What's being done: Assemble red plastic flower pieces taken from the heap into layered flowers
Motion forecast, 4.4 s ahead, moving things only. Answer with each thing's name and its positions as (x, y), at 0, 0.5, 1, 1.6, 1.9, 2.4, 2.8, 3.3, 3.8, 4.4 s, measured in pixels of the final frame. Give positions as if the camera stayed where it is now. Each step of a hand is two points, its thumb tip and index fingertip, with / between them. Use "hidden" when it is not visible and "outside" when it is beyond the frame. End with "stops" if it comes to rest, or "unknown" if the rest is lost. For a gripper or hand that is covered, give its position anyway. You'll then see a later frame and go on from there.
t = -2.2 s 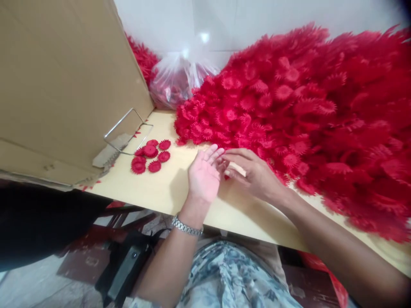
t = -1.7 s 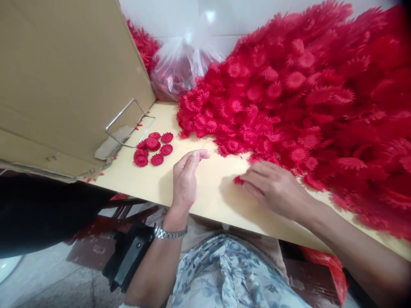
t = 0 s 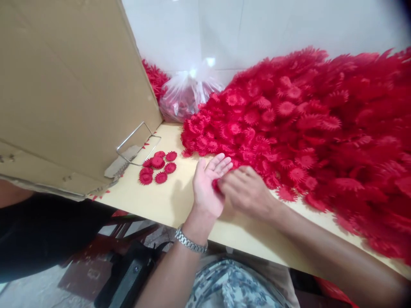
red plastic flower piece stack: (216, 185) (230, 183) (231, 187) (233, 193) (234, 192) (228, 183) (226, 192) (225, 196) (228, 200) (218, 193)
left hand: (201, 157)/(222, 155) (228, 181)/(230, 183) (234, 186)/(229, 200) (228, 190)/(232, 199) (235, 195)/(236, 197) (226, 188)/(227, 200) (224, 189)/(225, 189) (225, 192)/(222, 202) (224, 194)/(225, 207) (217, 189)/(221, 197)
right hand: (231, 182)/(226, 185) (237, 182)/(234, 179) (234, 193)/(239, 192) (242, 188)/(243, 194) (242, 189)/(243, 195) (245, 166)/(246, 172) (274, 147)/(268, 145) (236, 189)/(235, 195) (233, 192)/(239, 198) (267, 150)/(266, 153)

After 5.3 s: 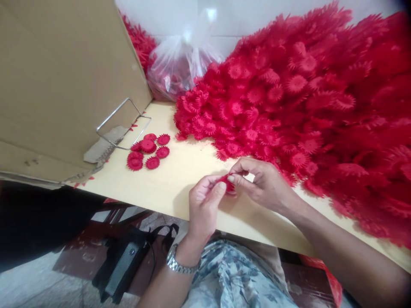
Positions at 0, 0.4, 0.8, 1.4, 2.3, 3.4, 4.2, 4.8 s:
red plastic flower piece stack: (227, 184) (218, 186) (220, 187) (224, 188) (224, 194) (222, 182) (215, 184) (210, 188)
red plastic flower piece: hidden hidden hidden hidden hidden (239, 179) (270, 138) hidden
left hand: (226, 182)/(228, 181) (221, 178)/(218, 191) (222, 177)/(222, 195) (225, 191)/(229, 196) (224, 194)/(228, 201) (220, 187)/(223, 182) (210, 182)/(214, 189) (216, 181)/(217, 189)
right hand: (230, 178)/(231, 184) (231, 176)/(228, 181) (221, 189)/(228, 191) (233, 185)/(233, 193) (229, 190)/(227, 195) (228, 186)/(233, 176) (261, 140)/(259, 142) (254, 151)/(248, 146)

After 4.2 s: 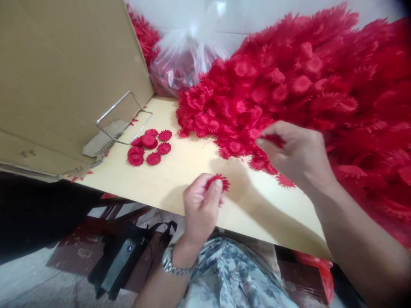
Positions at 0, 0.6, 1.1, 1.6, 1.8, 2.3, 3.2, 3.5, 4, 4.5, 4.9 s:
red plastic flower piece stack: (218, 183) (212, 188) (218, 188) (224, 189) (225, 189) (215, 190) (221, 187) (217, 191) (221, 194) (223, 192) (228, 197)
left hand: (213, 181)/(216, 188) (217, 181)/(219, 188) (221, 179)/(219, 195) (223, 187)/(226, 205) (227, 190)/(228, 205) (217, 186)/(219, 203) (224, 186)/(223, 192) (219, 185)/(216, 201) (215, 186)/(221, 202) (227, 196)/(222, 204) (235, 203)/(225, 214)
right hand: (263, 141)/(261, 143) (256, 152)/(250, 147) (226, 187)/(228, 187) (231, 186)/(228, 193) (235, 186)/(230, 190) (280, 135)/(278, 144) (230, 185)/(230, 193) (229, 186)/(227, 189) (225, 193)/(227, 198) (232, 193)/(230, 199) (233, 199)/(235, 205)

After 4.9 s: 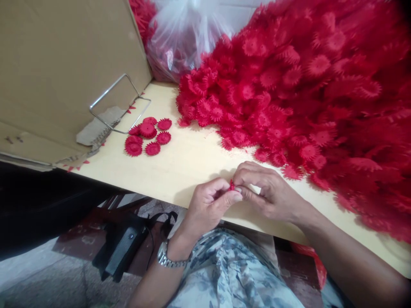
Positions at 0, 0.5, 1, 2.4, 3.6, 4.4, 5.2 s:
red plastic flower piece stack: (232, 187) (248, 159) (245, 164) (231, 182) (257, 153) (241, 176) (243, 187)
left hand: (240, 194)/(229, 205) (226, 188)/(222, 203) (238, 160)/(236, 155) (227, 174)/(230, 187) (215, 162)/(216, 152) (235, 178)/(236, 187) (242, 181)/(242, 184)
right hand: (237, 189)/(240, 195) (268, 150)/(268, 158) (257, 153)/(261, 163) (232, 180)/(235, 185) (256, 154)/(258, 163) (242, 176)/(243, 180) (237, 175)/(251, 192)

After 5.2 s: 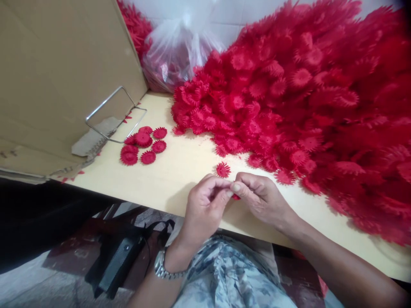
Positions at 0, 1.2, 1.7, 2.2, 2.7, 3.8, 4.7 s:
red plastic flower piece stack: (235, 194) (246, 176) (235, 187) (234, 186) (240, 188) (238, 200) (228, 196)
red plastic flower piece: hidden (213, 177) (224, 181) (220, 181) (214, 180) (218, 179) (218, 179)
left hand: (234, 188)/(234, 192) (211, 179)/(208, 185) (222, 185)/(223, 193) (215, 184)/(216, 193) (211, 185)/(212, 193) (238, 204)/(236, 204) (229, 191)/(226, 202)
right hand: (228, 184)/(244, 199) (249, 179)/(254, 183) (238, 188)/(233, 188) (242, 181)/(232, 177) (233, 188)/(235, 184) (227, 212)/(219, 182) (232, 198)/(232, 200)

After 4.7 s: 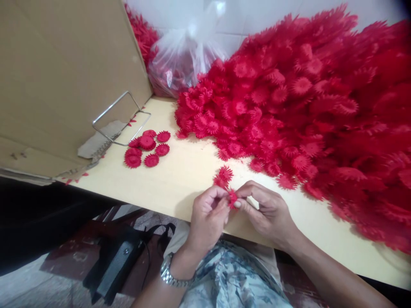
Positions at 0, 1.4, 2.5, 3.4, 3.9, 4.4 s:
red plastic flower piece stack: (162, 150) (162, 150) (164, 160) hidden hidden hidden
left hand: (232, 195)/(229, 206) (202, 179)/(208, 178) (140, 168)/(152, 158) (191, 142)/(208, 126) (240, 155)/(241, 134) (230, 156)/(254, 141)
right hand: (236, 202)/(236, 204) (245, 147)/(240, 153) (167, 162)/(168, 167) (204, 157)/(194, 131) (240, 138)/(236, 115) (237, 152)/(238, 118)

